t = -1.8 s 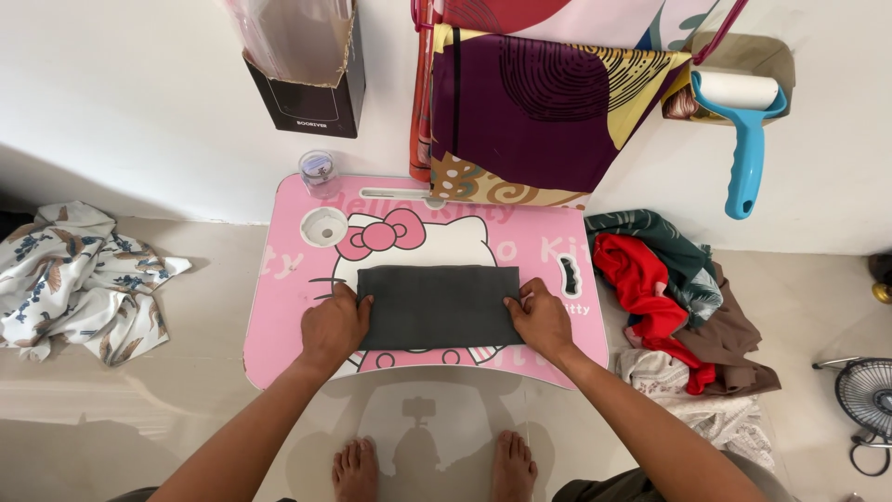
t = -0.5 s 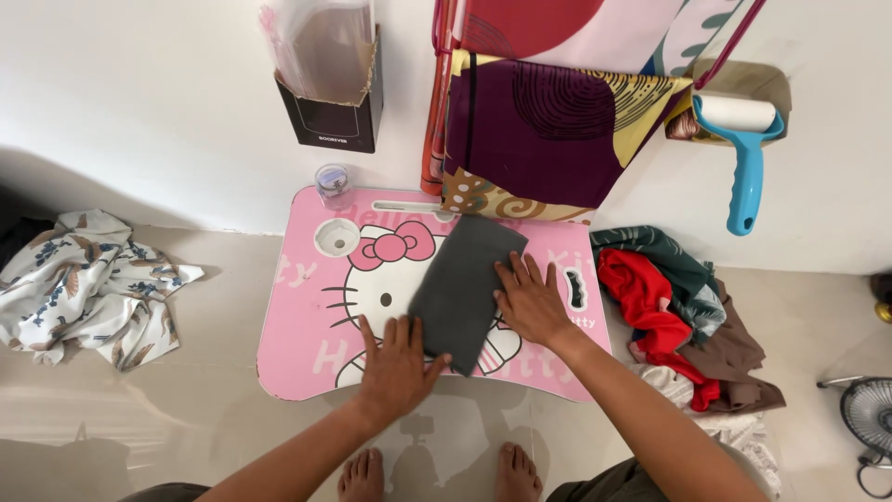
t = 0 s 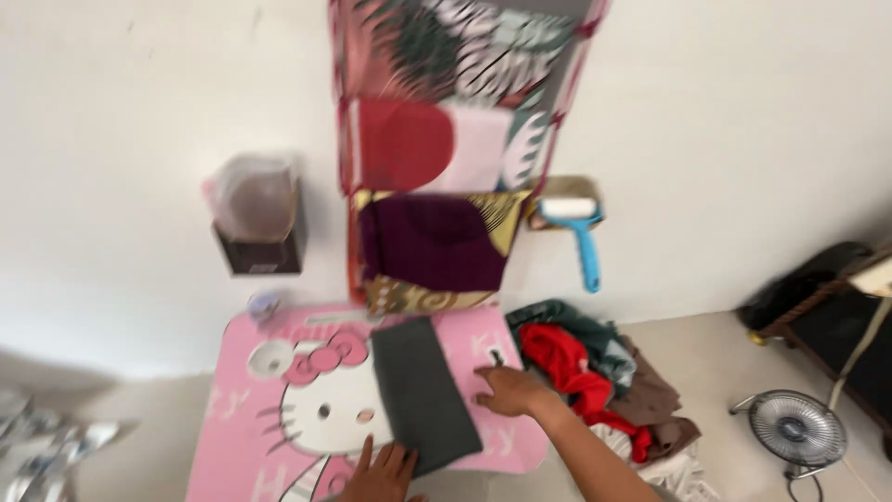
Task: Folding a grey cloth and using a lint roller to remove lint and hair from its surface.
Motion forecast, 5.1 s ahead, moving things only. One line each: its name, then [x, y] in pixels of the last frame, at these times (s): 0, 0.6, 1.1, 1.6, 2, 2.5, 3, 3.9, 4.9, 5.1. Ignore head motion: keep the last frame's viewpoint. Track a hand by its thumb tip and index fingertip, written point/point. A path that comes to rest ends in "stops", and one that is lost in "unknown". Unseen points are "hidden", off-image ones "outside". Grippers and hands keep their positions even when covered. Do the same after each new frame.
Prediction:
blue lint roller: [576, 227] [588, 224] [632, 218] [413, 417] [377, 341] [429, 444] [454, 420] [449, 438] [445, 460] [439, 463]
left hand: [418, 489]/[416, 451] [412, 474]/[416, 452] outside/[451, 462] outside/[456, 475] outside/[466, 479] outside outside/[461, 484] outside outside outside
right hand: [475, 397]/[478, 369] [592, 253]/[613, 237] [620, 261]/[642, 234] [431, 439]/[428, 408] [387, 355]/[388, 333] [452, 474]/[452, 437] [469, 443]/[472, 413] [464, 468]/[470, 437] [463, 497]/[464, 458] [458, 498]/[459, 459]

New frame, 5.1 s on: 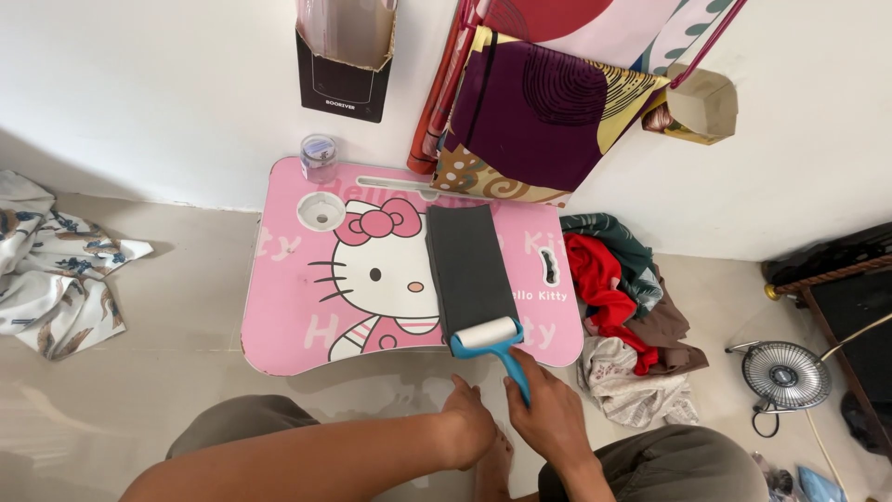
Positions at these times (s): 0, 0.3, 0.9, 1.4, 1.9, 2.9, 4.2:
blue lint roller: [496, 349] [470, 282] [463, 266] [526, 342] [493, 231] [476, 303] [531, 331]
left hand: [465, 469]/[494, 431] [480, 401]/[490, 352] [450, 437]/[467, 386] [464, 433]/[478, 375] [472, 416]/[483, 358] [463, 483]/[502, 443] [483, 403]/[497, 355]
right hand: [509, 381]/[512, 347] [480, 306]/[484, 284] [472, 290]/[476, 266] [540, 375]/[544, 344] [498, 254]/[506, 233] [485, 330]/[491, 304] [544, 361]/[549, 337]

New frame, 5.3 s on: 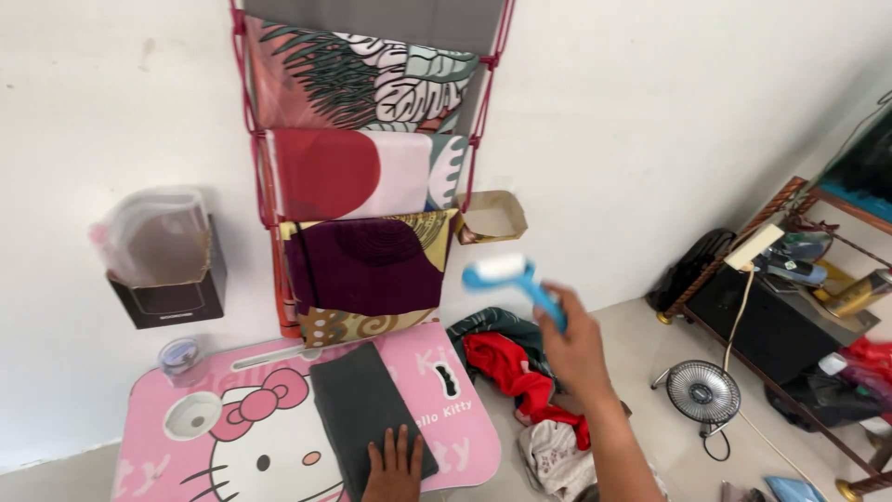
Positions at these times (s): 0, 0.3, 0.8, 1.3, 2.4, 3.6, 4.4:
dark grey cloth: [369, 418] [369, 418] [369, 418] [369, 418] [352, 404] [354, 431] [348, 434]
blue lint roller: [516, 282] [520, 229] [509, 237] stops
left hand: [424, 468]/[422, 437] [424, 465]/[424, 438] [414, 480]/[429, 442] outside/[443, 467] [280, 432]/[288, 401] [280, 481]/[264, 448] [274, 477]/[266, 445]
right hand: [535, 310]/[536, 289] [528, 253]/[538, 232] [510, 261]/[545, 235] [434, 388]/[420, 380] [428, 371]/[424, 366] [414, 419]/[426, 413] [396, 380]/[377, 373]

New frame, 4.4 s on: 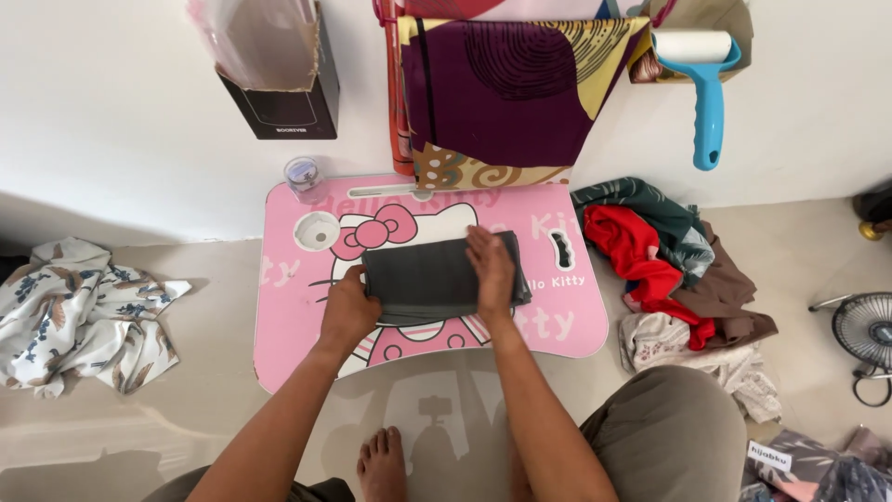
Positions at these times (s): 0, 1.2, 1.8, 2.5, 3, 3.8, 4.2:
dark grey cloth: [440, 278] [483, 261] [480, 269] [477, 281] stops
left hand: [370, 301]/[365, 271] [502, 261]/[505, 235] [439, 273]/[433, 232] [429, 277]/[438, 246] [426, 282]/[432, 261] [433, 280]/[433, 260] [434, 280]/[434, 262]
right hand: [498, 238]/[477, 226] [507, 248]/[467, 239] [540, 284]/[494, 275] [534, 257]/[482, 255] [515, 257]/[496, 244] [506, 272]/[508, 237] [503, 259]/[509, 236]

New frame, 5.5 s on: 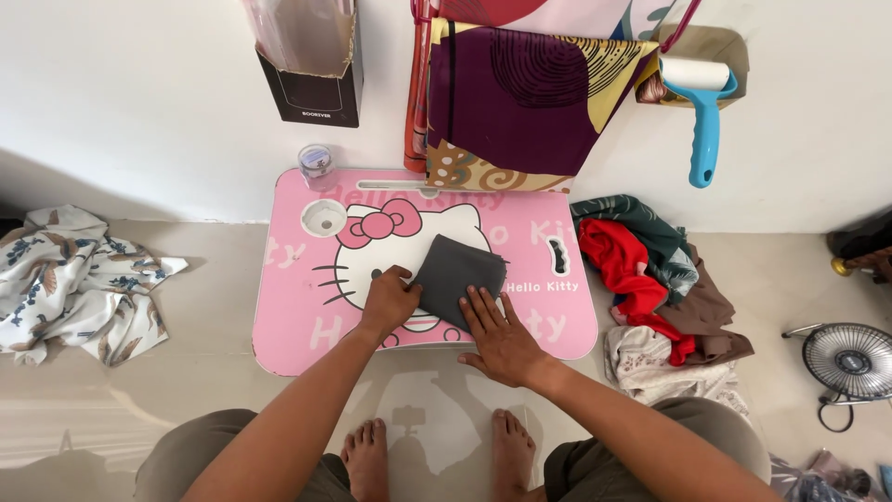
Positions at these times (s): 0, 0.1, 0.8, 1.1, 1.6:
left hand: [419, 289]/[410, 280] [419, 293]/[408, 282] [460, 342]/[457, 301] [461, 363]/[459, 300] [457, 309]/[458, 296]
right hand: [456, 357]/[463, 304] [457, 356]/[461, 306] [470, 322]/[478, 282] [479, 317]/[488, 275] [694, 221]/[676, 226]

